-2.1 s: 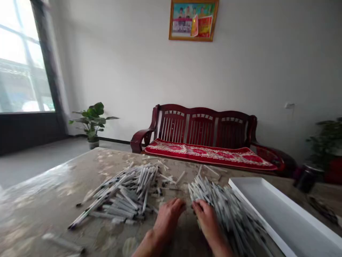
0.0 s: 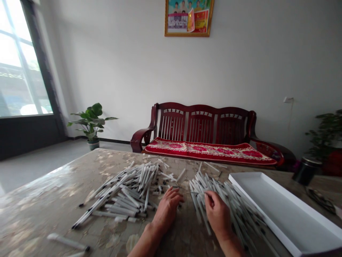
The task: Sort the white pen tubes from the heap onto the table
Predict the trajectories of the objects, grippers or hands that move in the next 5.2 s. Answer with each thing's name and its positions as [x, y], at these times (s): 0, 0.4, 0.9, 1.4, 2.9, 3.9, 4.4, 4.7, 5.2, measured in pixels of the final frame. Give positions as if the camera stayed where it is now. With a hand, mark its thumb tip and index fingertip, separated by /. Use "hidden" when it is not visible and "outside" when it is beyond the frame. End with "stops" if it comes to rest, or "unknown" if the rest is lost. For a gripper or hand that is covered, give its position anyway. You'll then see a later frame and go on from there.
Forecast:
white pen tube: hidden hidden hidden [175, 187] [175, 199] [177, 194] stops
left hand: [177, 201]/[185, 203] [157, 195]/[164, 191] [160, 195]/[163, 190] [174, 192]/[173, 191] [167, 189]/[165, 187] [173, 189]/[167, 191] stops
right hand: [206, 195]/[205, 194] [189, 211]/[181, 205] [179, 213]/[176, 201] [194, 202]/[188, 196] [186, 203]/[184, 218] [191, 199]/[191, 206] [192, 197]/[191, 202] stops

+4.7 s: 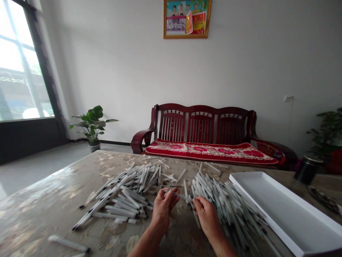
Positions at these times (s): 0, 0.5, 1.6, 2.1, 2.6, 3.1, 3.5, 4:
white pen tube: [178, 195] [179, 195] [179, 194] [178, 193] [178, 193] [154, 183] [183, 202] hidden
left hand: [174, 189]/[168, 192] [174, 189]/[168, 192] [173, 188]/[168, 191] [173, 188]/[168, 191] [172, 187]/[167, 190] [154, 181]/[153, 181] [176, 195]/[174, 185] [192, 207]/[187, 195]
right hand: [193, 197]/[191, 206] [193, 198]/[192, 203] [194, 196]/[190, 204] [193, 199]/[191, 199] [193, 199]/[189, 198] [209, 195]/[207, 197] [202, 197]/[200, 199] [200, 189]/[197, 184]

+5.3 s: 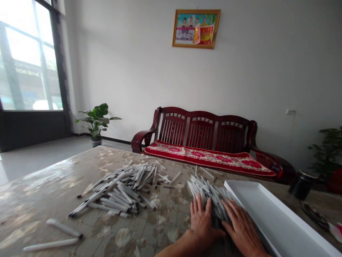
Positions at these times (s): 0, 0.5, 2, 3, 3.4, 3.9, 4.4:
white pen tube: hidden [166, 186] [171, 196] stops
left hand: [223, 235]/[208, 199] [168, 189]/[171, 184] [168, 190]/[169, 193] [169, 191]/[168, 193] stops
right hand: [224, 219]/[223, 203] [188, 200]/[182, 195] [184, 197]/[181, 208] [183, 198]/[180, 201] stops

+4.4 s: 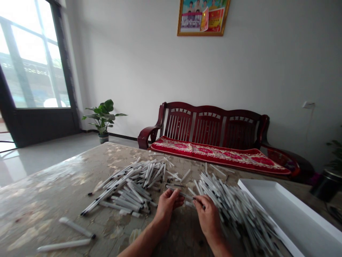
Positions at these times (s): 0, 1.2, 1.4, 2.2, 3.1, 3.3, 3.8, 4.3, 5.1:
white pen tube: [183, 195] [173, 189] [187, 203] hidden hidden hidden hidden hidden hidden
left hand: [180, 189]/[178, 193] [176, 187]/[173, 186] [178, 192]/[175, 185] [159, 191]/[162, 192] [184, 207]/[189, 203] [183, 200]/[186, 203] [181, 189]/[180, 191] stops
right hand: [196, 199]/[193, 199] [213, 200]/[213, 202] [204, 204]/[201, 199] [195, 204]/[191, 198] [190, 206]/[188, 208] [191, 207]/[188, 207] [194, 199]/[191, 203] [195, 198]/[192, 200] [196, 197]/[193, 199]

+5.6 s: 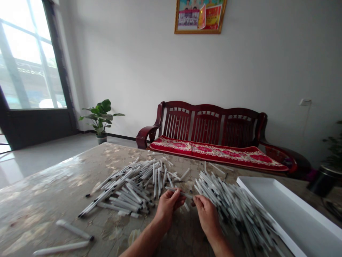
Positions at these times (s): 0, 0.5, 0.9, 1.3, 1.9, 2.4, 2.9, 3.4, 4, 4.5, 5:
white pen tube: [182, 193] [176, 191] [179, 192] [171, 187] [181, 195] hidden hidden hidden hidden hidden hidden
white pen tube: hidden hidden hidden hidden hidden [173, 183] [182, 182] [196, 197] [198, 202] [181, 194] [178, 193]
left hand: [182, 189]/[180, 191] [177, 186]/[175, 191] [179, 187]/[177, 191] [177, 186]/[173, 186] [174, 195]/[177, 188] [176, 197]/[175, 197] [178, 194]/[177, 188] [187, 204]/[189, 206] [191, 202]/[192, 215] [183, 190]/[181, 191] [185, 194]/[182, 194]
right hand: [195, 196]/[191, 199] [195, 199]/[193, 197] [196, 196]/[195, 199] [215, 194]/[214, 195] [192, 210]/[188, 209] [190, 209]/[186, 196] [197, 197]/[193, 196] [207, 191]/[201, 191] [209, 190]/[206, 195] [204, 195]/[200, 197] [195, 198]/[193, 206]

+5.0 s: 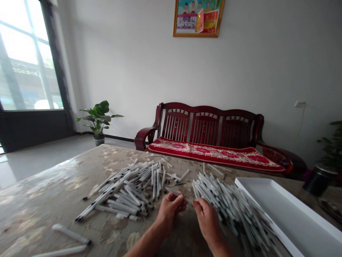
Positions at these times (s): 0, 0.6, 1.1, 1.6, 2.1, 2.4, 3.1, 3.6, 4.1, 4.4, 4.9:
white pen tube: [177, 194] [178, 195] [178, 195] [178, 195] [175, 195] [168, 190] [183, 205] hidden hidden hidden hidden
white pen tube: hidden hidden hidden hidden hidden hidden [164, 178] [164, 178] [161, 177] [163, 176] [177, 190]
left hand: [184, 195]/[181, 196] [183, 195]/[179, 195] [184, 195]/[180, 196] [184, 195]/[180, 196] [183, 193]/[179, 198] [173, 186]/[171, 191] [175, 196]/[176, 190] [160, 194]/[164, 187] [156, 192]/[162, 180] [166, 186]/[164, 178] [183, 194]/[182, 193]
right hand: [194, 199]/[192, 208] [194, 199]/[192, 201] [194, 199]/[191, 205] [193, 199]/[190, 205] [193, 202]/[192, 204] [202, 202]/[201, 204] [204, 202]/[202, 202] [186, 213]/[183, 203] [190, 211]/[187, 203] [193, 206]/[188, 200] [191, 203]/[189, 214]

